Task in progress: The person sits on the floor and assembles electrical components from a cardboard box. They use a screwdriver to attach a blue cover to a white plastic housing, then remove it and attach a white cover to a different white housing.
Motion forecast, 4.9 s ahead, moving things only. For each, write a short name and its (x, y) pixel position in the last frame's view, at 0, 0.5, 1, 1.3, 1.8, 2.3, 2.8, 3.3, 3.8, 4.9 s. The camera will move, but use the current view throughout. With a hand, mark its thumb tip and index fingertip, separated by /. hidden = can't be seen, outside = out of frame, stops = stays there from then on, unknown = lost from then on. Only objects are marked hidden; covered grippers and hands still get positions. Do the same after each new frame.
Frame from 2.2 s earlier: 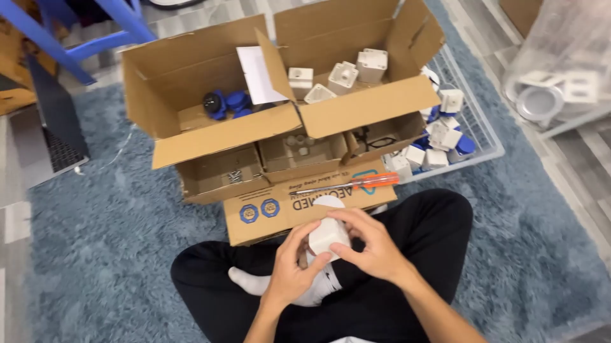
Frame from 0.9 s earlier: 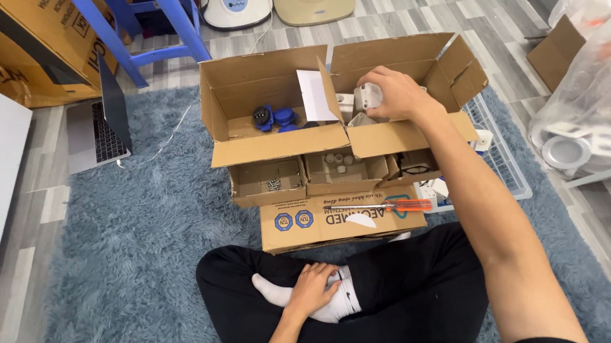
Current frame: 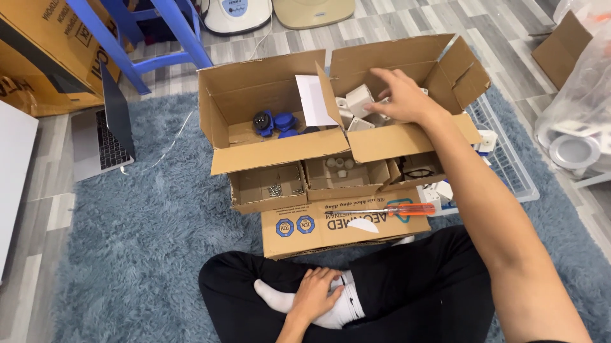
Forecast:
white socket housing with blue cover: hidden hidden (428, 195) (421, 195) (471, 194) (371, 243) (336, 235) stops
left hand: (341, 287)/(341, 276) (341, 289)/(340, 278) (344, 284)/(341, 276) (343, 284)/(341, 276) (343, 288)/(345, 281) (342, 262)/(339, 247) (338, 238)/(343, 226) (345, 234)/(341, 227) (345, 237)/(344, 226) (347, 229)/(341, 219)
right hand: (365, 108)/(371, 70) (538, 125)/(543, 118) (431, 205)/(433, 184) (428, 204)/(419, 188) (470, 202)/(481, 192) (368, 262)/(375, 228) (332, 251)/(334, 219) (333, 248)/(336, 218) (333, 246)/(335, 220) (328, 249)/(334, 218)

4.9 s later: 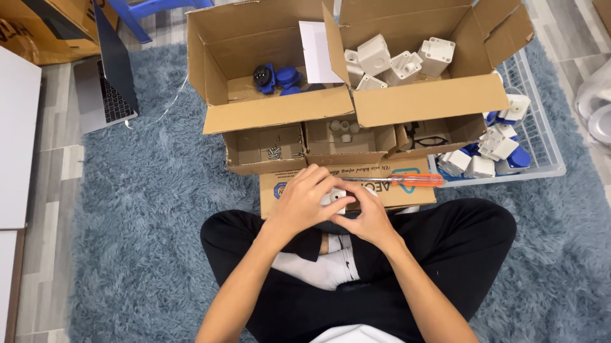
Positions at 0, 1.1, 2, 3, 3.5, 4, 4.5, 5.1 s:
white socket housing with blue cover: (333, 200) (330, 201) (329, 200) (329, 200) (329, 203) (327, 198) (314, 194) (324, 190)
orange-handled screwdriver: (393, 179) (393, 179) (393, 179) (393, 179) (393, 179) (391, 180) (394, 182) (419, 215)
small white round cap: hidden hidden (305, 160) (315, 137) (320, 126) stops
left hand: (348, 197)/(341, 187) (345, 199)/(334, 188) (308, 166)/(307, 155) (338, 153)/(332, 153) (342, 201)/(346, 200) (323, 214)/(333, 205) (309, 218)/(325, 190) (339, 207)/(328, 180)
right hand: (328, 216)/(335, 185) (326, 214)/(337, 186) (326, 216)/(336, 184) (325, 216)/(335, 184) (325, 216)/(336, 186) (384, 196)/(392, 173) (405, 191)/(413, 181) (456, 220)/(448, 214)

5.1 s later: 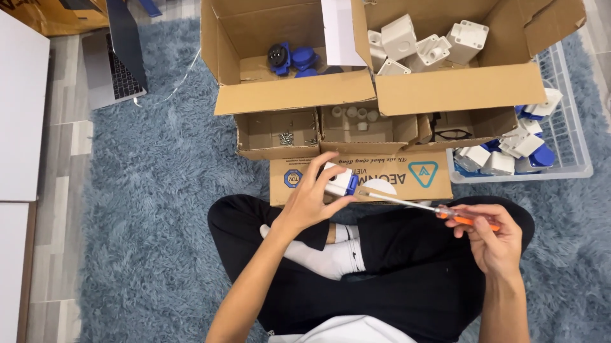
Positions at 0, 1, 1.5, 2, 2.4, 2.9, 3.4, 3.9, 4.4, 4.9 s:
right hand: (477, 218)/(468, 211) (466, 205)/(451, 208) (455, 219)/(454, 208) (459, 205)/(443, 206) (451, 223)/(454, 211) (452, 215)/(450, 204) (453, 208)/(443, 204) (448, 218)/(447, 202) stops

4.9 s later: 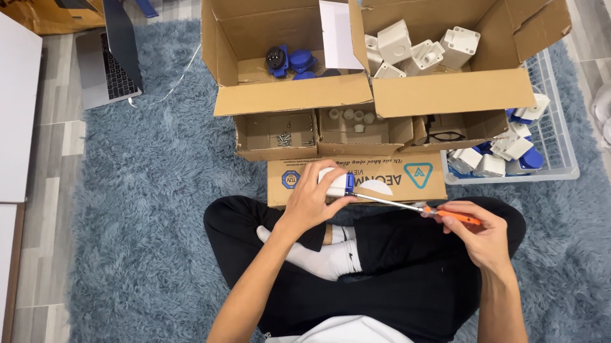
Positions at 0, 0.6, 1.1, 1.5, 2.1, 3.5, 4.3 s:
orange-handled screwdriver: (422, 210) (422, 211) (422, 211) (424, 209) (424, 208) (450, 200) (442, 205)
left hand: (355, 198)/(345, 169) (355, 197)/(345, 170) (355, 197)/(345, 170) (347, 194)/(343, 170) (345, 193)/(340, 168) (294, 132)/(292, 138) (354, 203)/(343, 172)
right hand: (445, 218)/(444, 207) (448, 213)/(444, 208) (455, 206)/(440, 208) (447, 228)/(451, 216) (449, 222)/(450, 212) (480, 218)/(483, 208) (484, 211)/(482, 207)

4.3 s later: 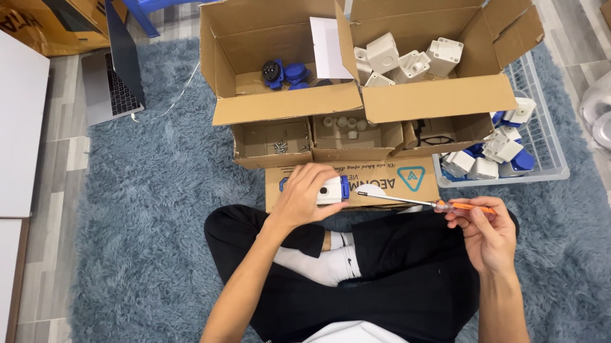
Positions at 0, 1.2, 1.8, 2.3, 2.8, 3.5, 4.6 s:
orange-handled screwdriver: (433, 205) (416, 202) (414, 206) stops
left hand: (347, 205)/(336, 175) (346, 204)/(343, 183) (346, 208)/(343, 184) (346, 207)/(343, 183) (347, 207)/(343, 183) (346, 206)/(343, 183) (346, 205)/(348, 181)
right hand: (474, 210)/(472, 206) (452, 207)/(450, 201) (438, 221)/(441, 208) (444, 198)/(432, 204) (440, 217)/(440, 196) (439, 218)/(439, 201) (441, 216)/(440, 207)

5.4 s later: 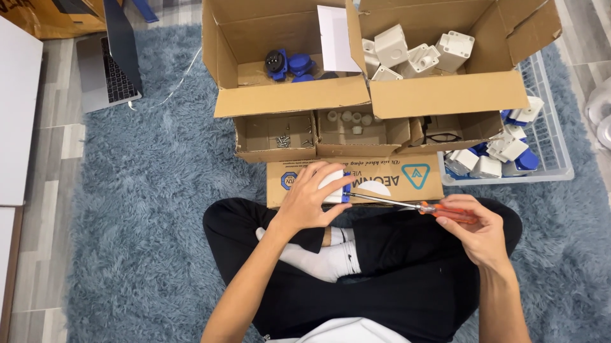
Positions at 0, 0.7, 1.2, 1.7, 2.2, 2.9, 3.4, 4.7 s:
orange-handled screwdriver: (419, 207) (419, 206) (421, 207) (421, 206) (428, 203) (433, 200) (433, 205) (426, 202)
small metal screw: hidden hidden (348, 194) (348, 193) (349, 177) hidden hidden hidden
left hand: (350, 203)/(352, 179) (348, 201)/(352, 179) (343, 195)/(352, 178) (345, 191)/(352, 179) (346, 185)/(349, 181) (312, 158)/(300, 160) (351, 199)/(338, 168) (349, 196)/(349, 184)
right hand: (440, 222)/(444, 207) (442, 221)/(446, 200) (443, 221)/(445, 210) (446, 223)/(452, 225) (453, 223)/(460, 223) (463, 220)/(465, 212) (477, 207)/(471, 204) (469, 205)/(465, 201)

